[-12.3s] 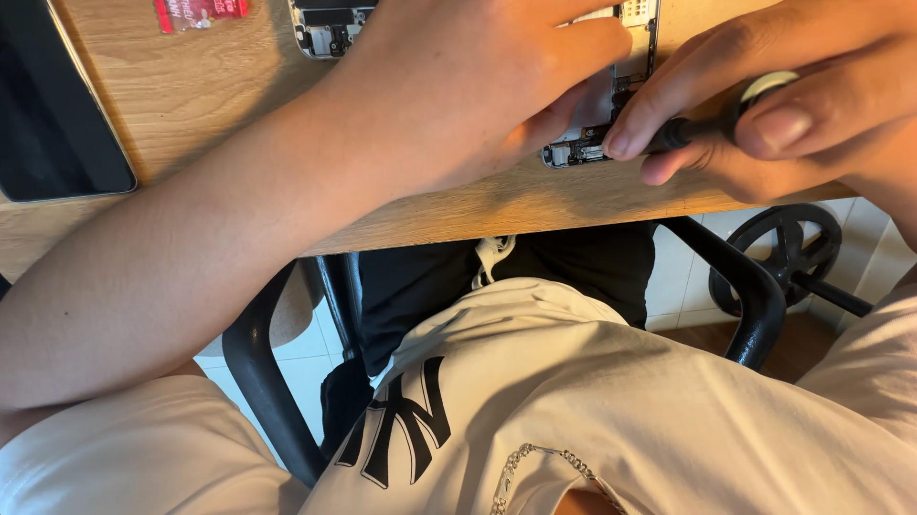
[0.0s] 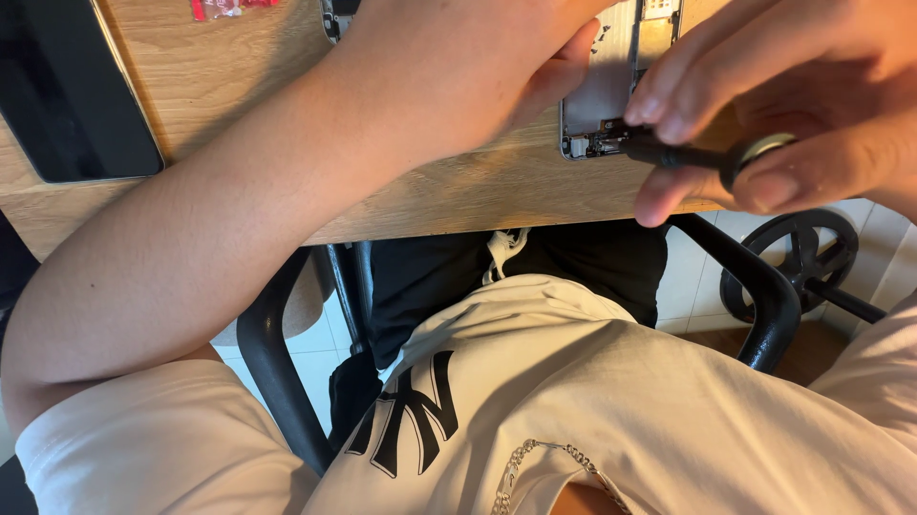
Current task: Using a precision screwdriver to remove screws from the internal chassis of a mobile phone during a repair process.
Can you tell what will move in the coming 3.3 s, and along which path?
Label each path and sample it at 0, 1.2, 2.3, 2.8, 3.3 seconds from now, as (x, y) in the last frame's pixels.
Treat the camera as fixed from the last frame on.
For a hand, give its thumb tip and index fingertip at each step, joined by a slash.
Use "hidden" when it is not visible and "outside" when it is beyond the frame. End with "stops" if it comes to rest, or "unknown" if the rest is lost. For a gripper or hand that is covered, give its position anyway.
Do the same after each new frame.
black precision screwdriver: (695, 156) (689, 130) hidden (696, 96) (684, 139)
left hand: (539, 46)/(538, 75) (542, 31)/(536, 53) (604, 40)/(589, 36) unknown
right hand: (720, 202)/(725, 180) (742, 179)/(741, 144) unknown

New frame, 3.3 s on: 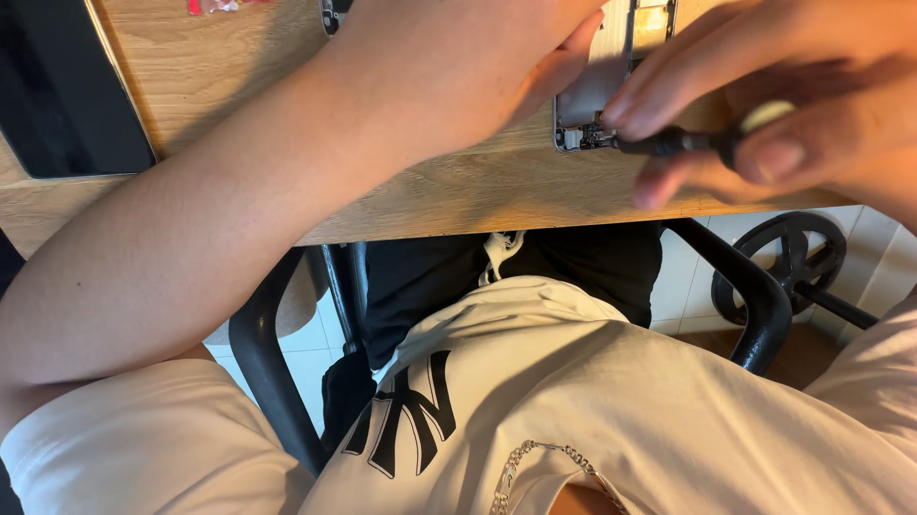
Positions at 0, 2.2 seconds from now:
black precision screwdriver: (688, 142) (714, 61)
left hand: (508, 59)/(507, 106) (575, 61)/(596, 52)
right hand: (718, 173)/(654, 128) (678, 119)/(641, 88)

